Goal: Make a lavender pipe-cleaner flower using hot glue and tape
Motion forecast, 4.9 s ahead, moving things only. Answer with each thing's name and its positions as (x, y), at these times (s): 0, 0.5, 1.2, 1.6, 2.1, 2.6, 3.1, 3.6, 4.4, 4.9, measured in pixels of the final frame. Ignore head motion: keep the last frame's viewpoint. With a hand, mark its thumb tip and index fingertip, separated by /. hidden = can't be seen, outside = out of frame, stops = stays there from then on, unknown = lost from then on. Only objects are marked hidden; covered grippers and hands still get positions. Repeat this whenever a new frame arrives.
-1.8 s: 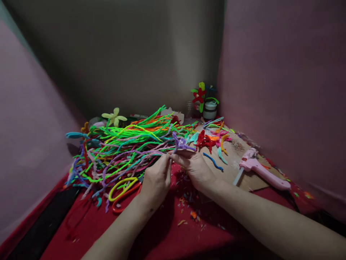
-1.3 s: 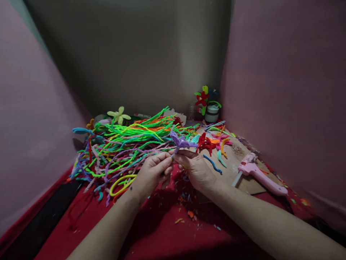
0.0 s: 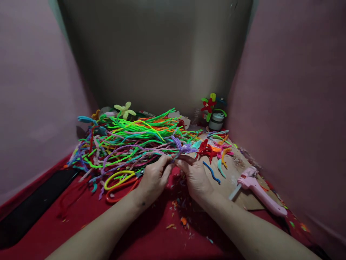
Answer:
lavender pipe-cleaner flower: (182, 149) (180, 147) (176, 159) (177, 156) (172, 157) (173, 156) (172, 156) (183, 148) (180, 151) (177, 153)
left hand: (172, 165)/(175, 163) (174, 161)/(171, 170) (155, 164)/(153, 182) (164, 159)/(160, 172) (178, 175)/(172, 194) (162, 173)/(161, 179) (181, 178)/(189, 164) (143, 148)/(143, 141) (158, 149)/(160, 165) (166, 153)/(163, 163)
right hand: (175, 160)/(175, 158) (174, 160)/(171, 159) (179, 165)/(170, 164) (177, 165)/(168, 164) (177, 165)/(171, 163) (179, 162)/(172, 161) (178, 163)/(174, 168) (180, 157)/(175, 155) (175, 161)/(175, 157) (172, 164)/(172, 161)

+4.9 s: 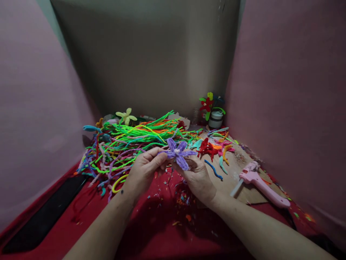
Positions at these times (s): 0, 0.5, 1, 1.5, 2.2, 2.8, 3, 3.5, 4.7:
lavender pipe-cleaner flower: (177, 153) (185, 145) (183, 146) (181, 146) (182, 148) (181, 148) stops
left hand: (167, 154)/(165, 163) (179, 166)/(178, 161) (172, 164)/(177, 164) (175, 160)/(176, 165) (172, 166)/(176, 166) (173, 162)/(175, 167) (175, 161)/(176, 167) (177, 161)/(178, 169) (173, 161)/(178, 171)
right hand: (174, 163)/(174, 160) (181, 155)/(181, 158) (177, 158)/(173, 157) (177, 158)/(172, 153) (176, 159)/(174, 156) (176, 161)/(175, 156) (177, 158)/(175, 154) (177, 159)/(176, 157) (175, 161)/(173, 159)

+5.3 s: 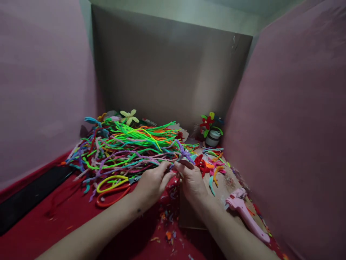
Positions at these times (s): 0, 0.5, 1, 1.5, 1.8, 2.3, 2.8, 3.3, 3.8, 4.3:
lavender pipe-cleaner flower: (183, 155) (180, 157) (183, 161) (180, 157) (181, 165) (183, 168) (178, 163) (180, 167) (181, 170) (180, 171)
left hand: (173, 173)/(174, 169) (174, 170)/(169, 180) (174, 178)/(176, 176) (174, 170)/(174, 176) (171, 179)/(171, 186) (174, 190)/(175, 189) (171, 178)/(171, 188) (171, 182)/(172, 191) (171, 190)/(174, 182) (166, 186)/(171, 186)
right hand: (176, 164)/(176, 162) (173, 171)/(172, 169) (175, 172)/(172, 168) (174, 170)/(169, 164) (172, 180)/(168, 173) (174, 179)/(175, 173) (172, 179)/(169, 175) (173, 181)/(170, 174) stops

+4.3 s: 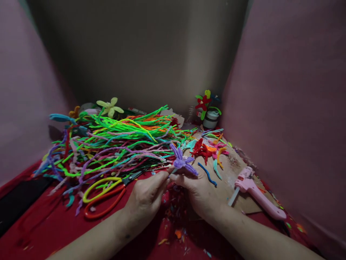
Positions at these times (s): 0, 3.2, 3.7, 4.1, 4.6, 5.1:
lavender pipe-cleaner flower: (181, 162) (187, 163) (208, 150) (197, 154) (188, 151) (188, 152)
left hand: (166, 182)/(172, 181) (191, 206)/(209, 191) (151, 154)/(149, 143) (182, 172)/(180, 169) (182, 169)/(178, 179) (179, 171)/(179, 185)
right hand: (174, 176)/(171, 169) (185, 172)/(182, 172) (195, 161)/(192, 162) (190, 163)/(188, 158) (181, 168)/(174, 165) (181, 172)/(180, 165)

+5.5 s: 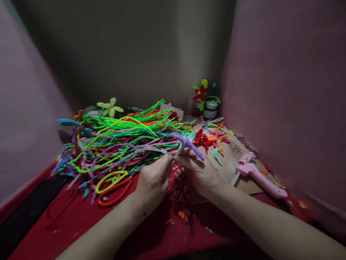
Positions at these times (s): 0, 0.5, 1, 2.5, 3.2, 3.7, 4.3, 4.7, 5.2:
left hand: (173, 166)/(178, 165) (176, 160)/(176, 167) (175, 159)/(176, 169) (176, 162)/(176, 170) (175, 159)/(179, 168) (180, 164)/(178, 162) (175, 161)/(172, 170) (177, 158)/(177, 167) (177, 166)/(178, 172)
right hand: (178, 157)/(177, 154) (178, 155)/(171, 152) (176, 159)/(174, 154) (177, 157)/(177, 154) (179, 155)/(175, 153) (179, 156)/(178, 153) (177, 157)/(170, 152) (177, 156)/(172, 154) (179, 156)/(173, 153)

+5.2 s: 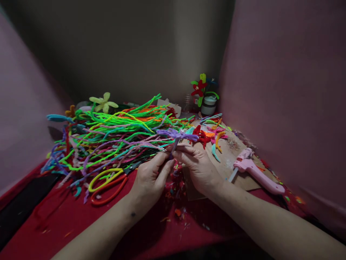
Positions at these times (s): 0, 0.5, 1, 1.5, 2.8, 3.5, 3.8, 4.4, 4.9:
lavender pipe-cleaner flower: (178, 136) (175, 130) (170, 132) (176, 137) (176, 136) (175, 137) (174, 137) (175, 136) (179, 135)
left hand: (173, 163)/(174, 169) (171, 151)/(168, 159) (164, 152)/(169, 158) (170, 158)/(173, 152) (172, 161)/(175, 160) (171, 160)/(173, 164) (170, 156)/(169, 168) (168, 155)/(169, 163) (172, 163)/(172, 159)
right hand: (174, 152)/(169, 149) (168, 145)/(164, 144) (166, 150)/(161, 145) (168, 153)/(165, 150) (169, 155)/(167, 148) (169, 154)/(166, 150) (168, 155)/(163, 155) (168, 155)/(162, 150) (171, 152)/(170, 149)

